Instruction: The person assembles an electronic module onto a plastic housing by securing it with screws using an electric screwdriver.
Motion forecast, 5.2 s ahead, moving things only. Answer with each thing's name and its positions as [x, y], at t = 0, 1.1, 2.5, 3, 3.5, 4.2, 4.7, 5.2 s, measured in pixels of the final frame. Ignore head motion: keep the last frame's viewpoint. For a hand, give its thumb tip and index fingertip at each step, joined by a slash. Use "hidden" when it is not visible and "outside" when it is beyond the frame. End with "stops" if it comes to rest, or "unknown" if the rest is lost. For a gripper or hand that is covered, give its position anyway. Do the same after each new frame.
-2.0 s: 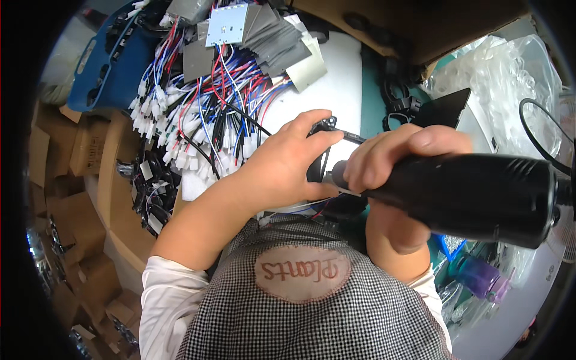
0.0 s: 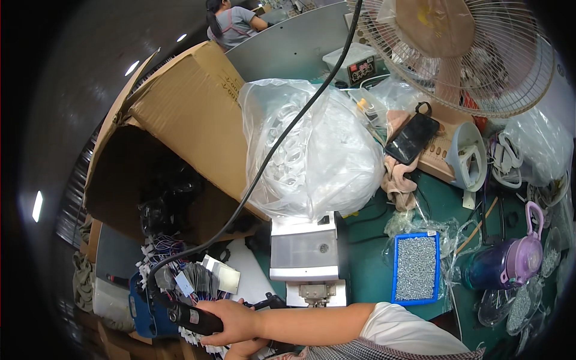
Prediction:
black electric screwdriver: [203, 321] [197, 334] [200, 338] stops
right hand: [205, 340]/[199, 317] [201, 353]/[194, 331] [206, 358]/[191, 332] stops

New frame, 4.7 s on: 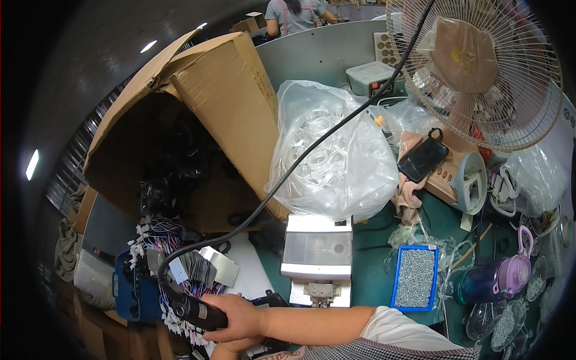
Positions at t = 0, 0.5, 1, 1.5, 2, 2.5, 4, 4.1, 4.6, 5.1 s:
black electric screwdriver: [207, 316] [207, 316] [206, 316] [204, 322] [209, 297] [239, 293] [276, 303] [283, 302] [305, 300] [307, 301]
black plastic housing with module: [270, 304] [270, 305] [270, 305] [269, 308] [277, 301] [217, 318] hidden hidden hidden hidden
left hand: [269, 332]/[261, 308] [269, 327]/[261, 302] [270, 321]/[262, 296] [269, 320]/[263, 296] [270, 333]/[258, 304] [224, 336]/[194, 314] [160, 286]/[162, 282] [166, 270]/[167, 264] [244, 196]/[237, 184] [245, 179]/[243, 173]
right hand: [207, 337]/[201, 311] [208, 336]/[201, 311] [208, 337]/[200, 312] [205, 338]/[198, 317] [207, 322]/[203, 293] [237, 324]/[226, 285] [277, 327]/[274, 287] [274, 328]/[278, 290] [282, 324]/[283, 295] [280, 327]/[274, 298]

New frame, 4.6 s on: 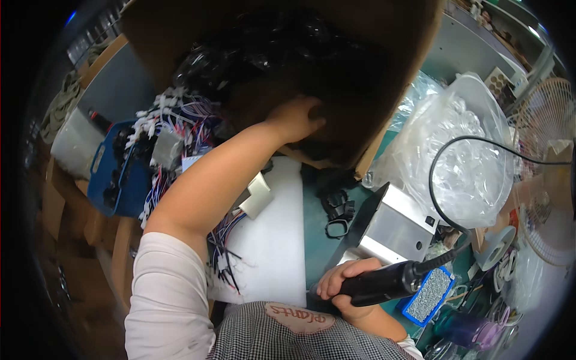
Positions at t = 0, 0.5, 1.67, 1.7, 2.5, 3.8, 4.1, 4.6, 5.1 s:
black electric screwdriver: [373, 286] [366, 285] [401, 319] [402, 318] [404, 315] [397, 308] [387, 306] stops
clear plastic lens: hidden hidden hidden hidden hidden [278, 250] [278, 265] stops
left hand: [320, 122]/[316, 104] [313, 101]/[312, 93] [288, 286]/[298, 272] [298, 277]/[309, 265] [417, 126]/[425, 125] [279, 245]/[272, 233] [275, 253]/[270, 250] [274, 272]/[277, 262] [291, 198]/[294, 186]
right hand: [329, 301]/[350, 271] [320, 302]/[333, 269] [361, 334]/[382, 296] [359, 336]/[382, 300] [352, 314]/[395, 288] [370, 316]/[396, 276] [372, 317]/[394, 276] [370, 317]/[393, 276] [367, 314]/[392, 274]

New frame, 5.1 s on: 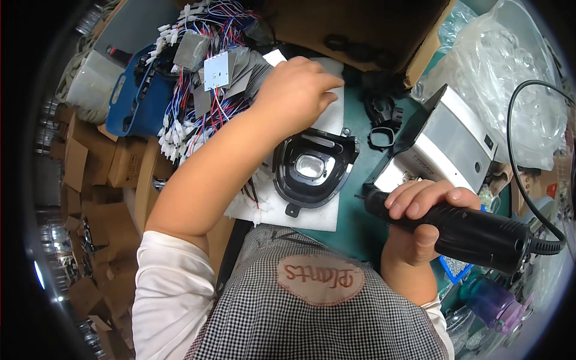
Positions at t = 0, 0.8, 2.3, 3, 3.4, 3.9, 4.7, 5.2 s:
black electric screwdriver: [452, 229] [459, 226] [445, 223] [444, 227] [444, 224] [445, 221] [442, 222] [467, 263]
square LED module with wires: [217, 71] [217, 71] [217, 71] [217, 71] [224, 67] [219, 80] [143, 92] [312, 166]
left hand: [330, 96]/[335, 82] [349, 107]/[351, 93] [294, 175]/[296, 169] [259, 126]/[261, 98] [238, 86]/[215, 53] [221, 105]/[221, 64] [117, 113]/[148, 39] [313, 195]/[310, 140]

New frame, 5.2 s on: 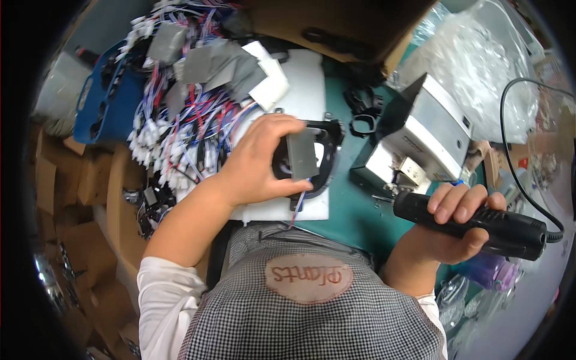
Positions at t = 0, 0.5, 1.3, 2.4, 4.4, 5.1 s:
black electric screwdriver: [468, 224] [475, 237] [464, 201] [408, 154] [444, 232] [447, 237]
black plastic housing: [320, 157] [314, 160] [308, 157] [307, 157] [315, 175] [301, 161]
square LED module with wires: [302, 155] [301, 155] [298, 152] [301, 150] [309, 166] [301, 162]
left hand: [305, 185]/[301, 128] [289, 180]/[299, 135] [288, 180]/[296, 134] [295, 171]/[296, 141] [291, 187]/[295, 159] [335, 204]/[339, 206]
right hand: [482, 247]/[500, 192] [466, 299]/[512, 213] [474, 262]/[482, 168] [451, 225]/[426, 105] [441, 264]/[458, 208] [483, 306]/[503, 222]

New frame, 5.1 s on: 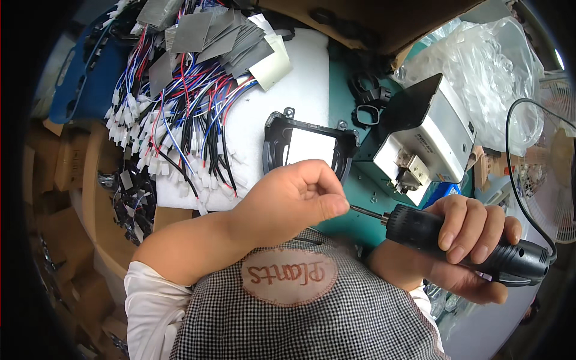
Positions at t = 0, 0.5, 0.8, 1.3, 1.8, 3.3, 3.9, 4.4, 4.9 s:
black electric screwdriver: [464, 243] [466, 238] [458, 234] [440, 226] [391, 183] [442, 210] [442, 195] [434, 192] [436, 191]
black plastic housing: [310, 148] [310, 148] [310, 148] [311, 160] [310, 162] [272, 151] [121, 221] hidden hidden
square LED module with wires: [311, 148] [311, 148] [311, 148] [311, 158] [314, 156] [270, 147] hidden hidden hidden
left hand: [346, 201]/[346, 202] [340, 202]/[336, 211] [339, 199]/[334, 221] [297, 175]/[308, 120] [297, 184]/[302, 128] [256, 182]/[239, 119] [120, 228]/[129, 226] [124, 95]/[124, 85] unknown
right hand: [492, 307]/[516, 234] [507, 291]/[528, 211] [501, 290]/[519, 208] [479, 305]/[511, 197] [406, 285]/[409, 129] [498, 269]/[497, 159] [496, 241]/[483, 153] [440, 229]/[433, 163] [422, 225]/[417, 165]

